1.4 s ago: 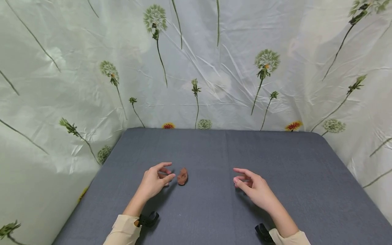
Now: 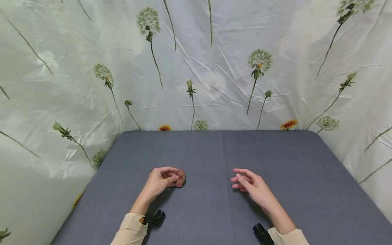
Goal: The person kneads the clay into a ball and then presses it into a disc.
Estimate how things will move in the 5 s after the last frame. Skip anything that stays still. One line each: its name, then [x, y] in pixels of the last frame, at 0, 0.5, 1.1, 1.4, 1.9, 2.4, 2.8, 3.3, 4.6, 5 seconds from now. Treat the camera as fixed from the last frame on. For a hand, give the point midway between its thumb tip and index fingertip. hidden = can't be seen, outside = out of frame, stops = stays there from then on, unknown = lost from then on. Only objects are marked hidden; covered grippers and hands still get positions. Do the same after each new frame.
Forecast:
brown clay lump: [181, 178] [192, 178] [215, 187] [216, 185] [219, 185] [218, 183] [219, 180] [221, 175] [200, 168] [214, 169]
left hand: [176, 175] [189, 175] [212, 184] [213, 184] [214, 184] [214, 172] [218, 161] [215, 156] [186, 139] [201, 147]
right hand: [234, 174] [236, 170] [218, 170] [214, 168] [214, 167] [216, 168] [216, 161] [224, 148] [204, 157] [214, 149]

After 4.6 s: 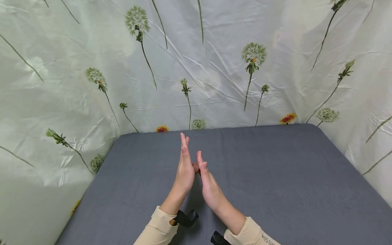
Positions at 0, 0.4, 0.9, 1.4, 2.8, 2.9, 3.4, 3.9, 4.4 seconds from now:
brown clay lump: [196, 168] [211, 169] [190, 168] [201, 164] [201, 163] [206, 163] [192, 162] [200, 160] [203, 159]
left hand: [181, 139] [197, 147] [175, 140] [184, 141] [190, 143] [197, 146] [176, 140] [187, 142] [189, 144]
right hand: [200, 157] [211, 147] [193, 159] [206, 151] [204, 154] [207, 150] [198, 156] [204, 151] [202, 149]

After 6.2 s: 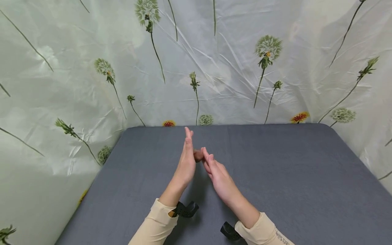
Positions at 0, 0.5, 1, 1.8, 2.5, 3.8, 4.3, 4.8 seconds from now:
brown clay lump: [198, 156] [213, 161] [204, 158] [205, 157] [200, 156] [196, 157] [208, 159] [209, 158]
left hand: [186, 132] [202, 138] [194, 135] [196, 135] [190, 132] [186, 132] [197, 136] [196, 137]
right hand: [204, 151] [211, 147] [207, 149] [207, 150] [203, 153] [202, 154] [209, 149] [209, 148]

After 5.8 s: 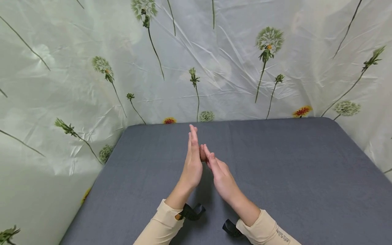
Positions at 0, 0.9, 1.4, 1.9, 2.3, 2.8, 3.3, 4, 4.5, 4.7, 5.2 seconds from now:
brown clay lump: [203, 154] [199, 152] [198, 153] [211, 151] [205, 151] [197, 150] [207, 151] [201, 152] [208, 149] [192, 149] [214, 146]
left hand: [191, 131] [187, 131] [184, 128] [198, 132] [196, 133] [184, 128] [196, 132] [188, 131] [195, 133] [182, 128] [202, 136]
right hand: [206, 149] [204, 149] [203, 150] [213, 143] [208, 147] [205, 151] [212, 144] [205, 149] [209, 145] [197, 154] [217, 140]

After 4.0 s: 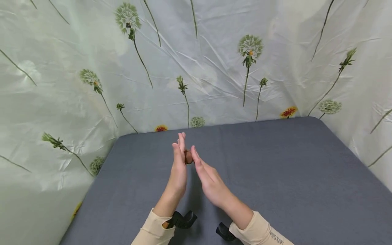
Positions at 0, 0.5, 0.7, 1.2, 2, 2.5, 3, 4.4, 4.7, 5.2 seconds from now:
brown clay lump: [189, 157] [196, 154] [180, 155] [201, 150] [205, 155] [205, 154] [192, 153] [194, 161] [209, 162] [204, 167]
left hand: [176, 137] [183, 139] [170, 134] [189, 141] [195, 144] [192, 141] [184, 138] [185, 143] [196, 153] [193, 150]
right hand: [193, 154] [197, 150] [185, 159] [204, 144] [206, 145] [206, 143] [197, 149] [199, 152] [206, 146] [206, 148]

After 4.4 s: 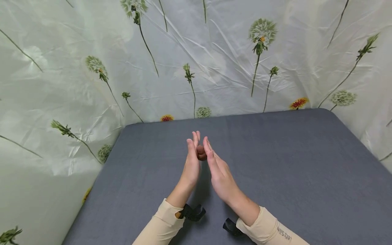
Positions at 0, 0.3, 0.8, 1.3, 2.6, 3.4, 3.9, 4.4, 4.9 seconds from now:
brown clay lump: [202, 152] [216, 154] [212, 158] [203, 158] [201, 162] [210, 164] [202, 164] [208, 162] [220, 160]
left hand: [192, 134] [203, 144] [200, 141] [193, 134] [188, 135] [198, 142] [190, 134] [195, 138] [208, 143]
right hand: [206, 144] [213, 137] [213, 140] [208, 148] [204, 156] [214, 148] [207, 156] [212, 148] [220, 139]

